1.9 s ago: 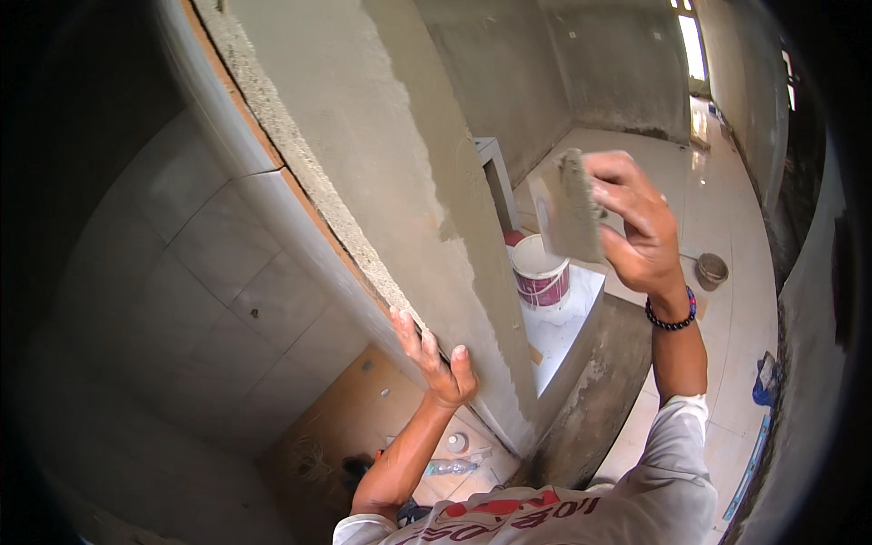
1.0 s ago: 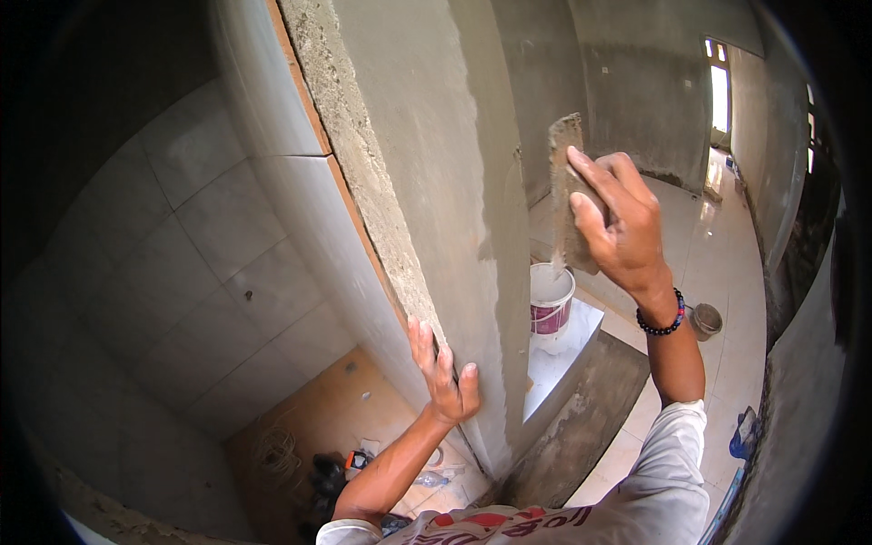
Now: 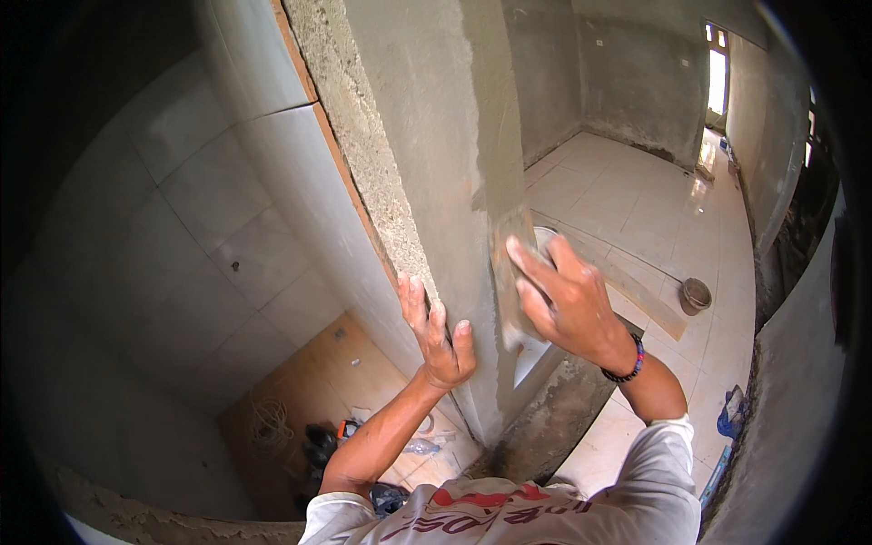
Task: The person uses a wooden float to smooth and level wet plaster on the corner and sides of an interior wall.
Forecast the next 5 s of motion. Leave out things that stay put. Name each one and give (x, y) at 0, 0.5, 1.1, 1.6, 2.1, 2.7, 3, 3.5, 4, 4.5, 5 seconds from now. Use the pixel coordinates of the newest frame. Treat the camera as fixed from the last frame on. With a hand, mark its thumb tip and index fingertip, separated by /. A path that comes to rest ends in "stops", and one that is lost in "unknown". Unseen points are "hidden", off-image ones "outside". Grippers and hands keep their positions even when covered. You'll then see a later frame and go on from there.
wooden plastering float: (516, 277) (507, 215) (511, 248) (509, 186) (553, 208) (512, 376) (546, 279) (524, 396) (549, 347) (593, 313) (573, 344)
right hand: (530, 278)/(514, 230) (524, 224)/(507, 175) (527, 250)/(506, 204) (531, 201)/(511, 149) (563, 220)/(548, 170) (513, 383)/(513, 356) (549, 300)/(552, 259) (531, 400)/(528, 378) (557, 329)/(539, 319) (601, 284)/(573, 271) (593, 341)/(579, 321)

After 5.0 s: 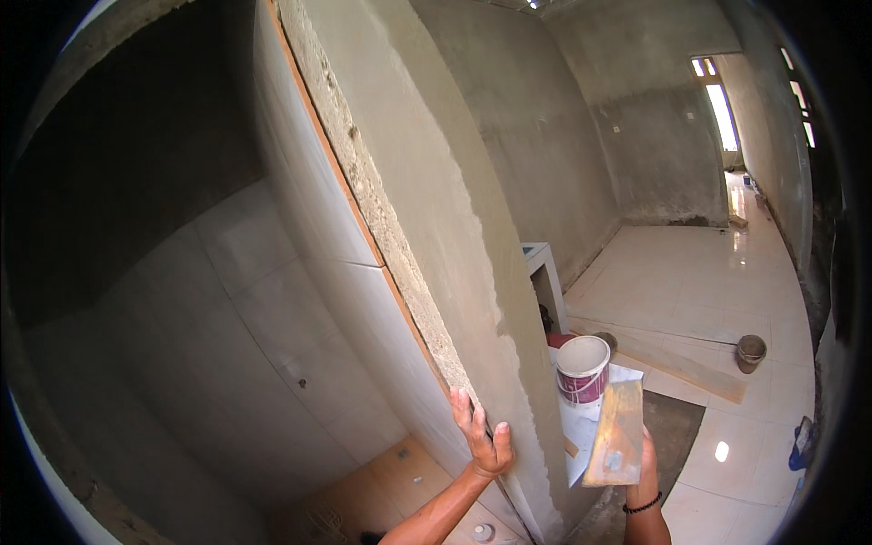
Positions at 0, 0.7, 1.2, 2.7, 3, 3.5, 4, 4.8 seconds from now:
wooden plastering float: (616, 433) (628, 406) (460, 8) outside outside (402, 9) (418, 42) outside
left hand: (501, 425)/(478, 404) (412, 340)/(373, 290) (376, 68)/(333, 29) (358, 79)/(342, 31) (358, 75)/(340, 28) (365, 87)/(352, 41) stops
right hand: (633, 426)/(620, 412) (641, 405)/(643, 369) outside outside outside outside (415, 18)/(391, 2) outside

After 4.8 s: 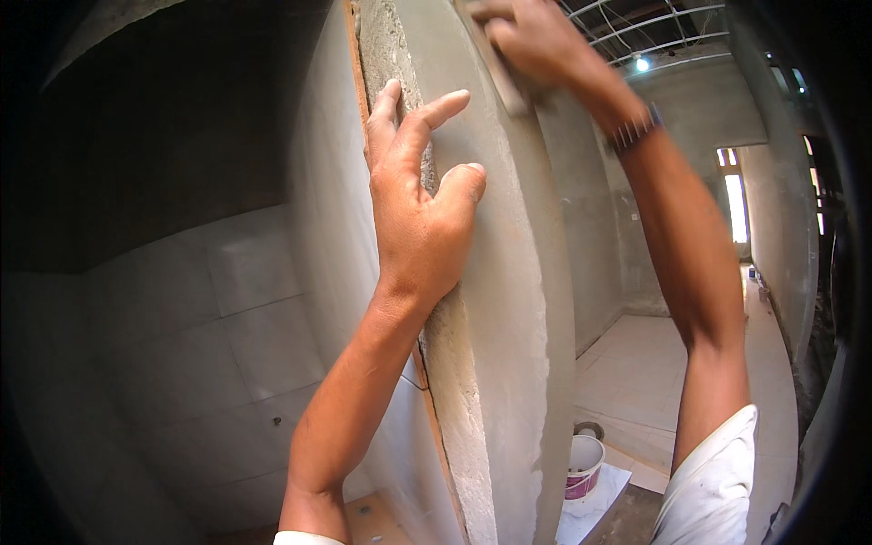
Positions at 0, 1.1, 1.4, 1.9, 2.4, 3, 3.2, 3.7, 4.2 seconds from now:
wooden plastering float: (496, 54) (526, 96) (547, 181) (556, 336) (564, 407) (563, 334) (560, 450) (557, 419) (544, 404)
left hand: (464, 176)/(461, 101) (456, 169)/(458, 101) (446, 164)/(450, 100) (436, 167)/(441, 103) (428, 156)/(430, 92) (426, 152)/(426, 92) (430, 151)/(429, 92) (431, 151)/(432, 94) (436, 158)/(453, 90)
right hand: (509, 32)/(482, 19) (530, 64)/(511, 42) (558, 156)/(533, 124) (568, 322)/(557, 280) (574, 418)/(563, 383) (581, 341)/(566, 299) (568, 459)/(558, 430) (563, 424)/(556, 390) (558, 395)/(548, 356)

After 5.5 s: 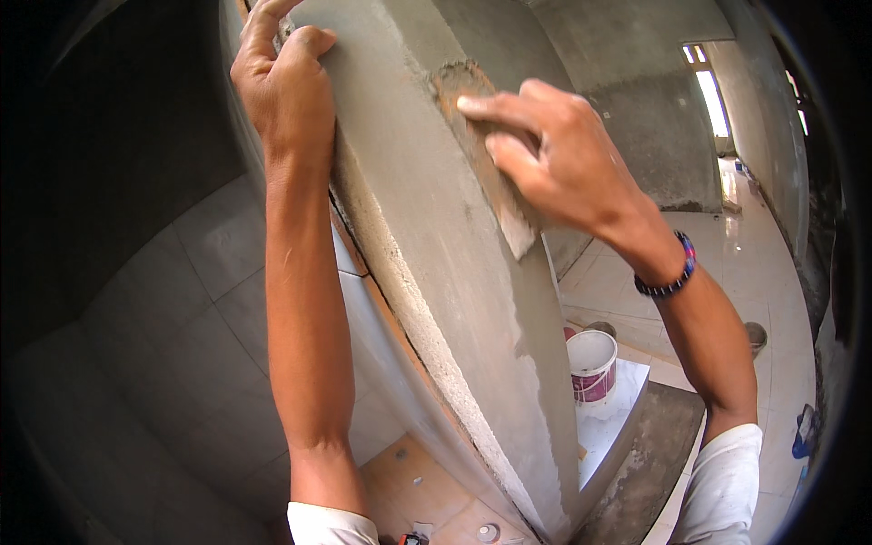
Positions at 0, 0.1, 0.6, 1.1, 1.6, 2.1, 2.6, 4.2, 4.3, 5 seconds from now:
wooden plastering float: (488, 157) (486, 96) (477, 56) (551, 302) (502, 125) (571, 356) (550, 324) (450, 9) outside outside
left hand: (314, 37)/outside (321, 36)/outside (324, 30)/outside (321, 33)/outside (317, 18)/outside (315, 32)/outside (314, 35)/outside (332, 37)/outside (333, 37)/outside (335, 44)/outside
right hand: (507, 124)/(480, 87) (485, 66)/(461, 35) (480, 23)/outside (573, 313)/(542, 268) (516, 106)/(474, 64) (576, 376)/(565, 336) (560, 339)/(543, 300) outside outside outside

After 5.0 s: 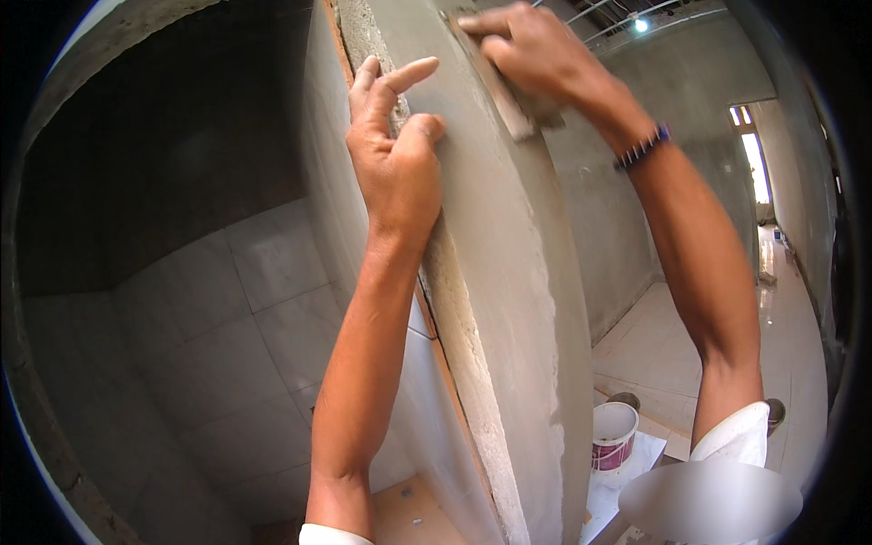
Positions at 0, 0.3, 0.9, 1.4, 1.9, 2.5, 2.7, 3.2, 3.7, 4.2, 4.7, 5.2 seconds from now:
wooden plastering float: (497, 75) (475, 21) (471, 34) (466, 22) outside (553, 292) (574, 373) (502, 74) (562, 407) outside outside outside
left hand: (423, 126)/(430, 62) (430, 129)/(433, 63) (432, 130)/(390, 57) (437, 133)/(400, 58) (431, 132)/(396, 57) (400, 129)/(380, 58) (403, 130)/(388, 61) (409, 126)/(404, 57) (401, 110)/(406, 53) (517, 426)/(577, 368) (534, 467)/(557, 399) (553, 354)/(550, 269)
right hand: (498, 43)/(468, 19) outside (468, 11)/outside (470, 1)/outside outside (561, 305)/(545, 254) (574, 388)/(565, 345) (499, 30)/(489, 34) (562, 431)/(558, 391) outside/(627, 540) outside outside

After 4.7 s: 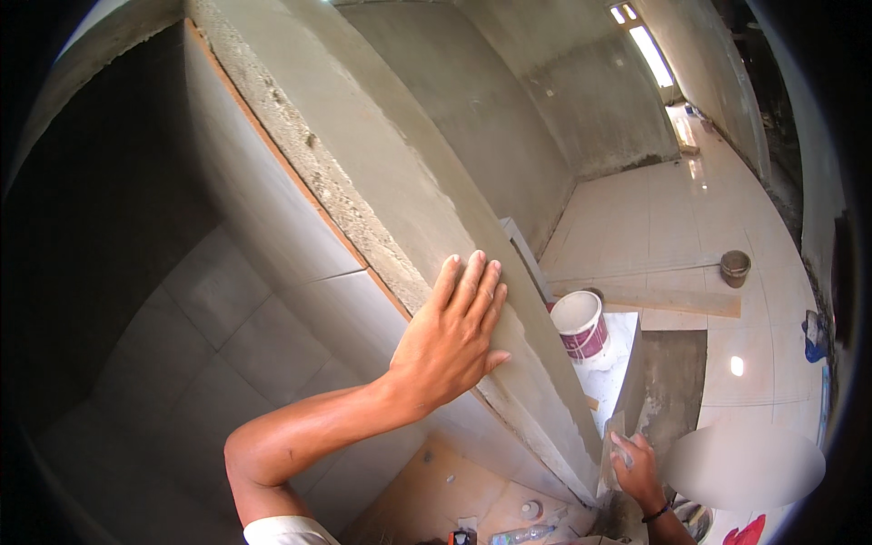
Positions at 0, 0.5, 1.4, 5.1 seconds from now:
wooden plastering float: (614, 450) (620, 457) (620, 469) outside
left hand: (506, 353)/(498, 285) (473, 243)/(443, 177) (481, 324)/(471, 260) unknown
right hand: (617, 457)/(617, 435) (622, 461)/(625, 437) (627, 460)/(628, 448) outside

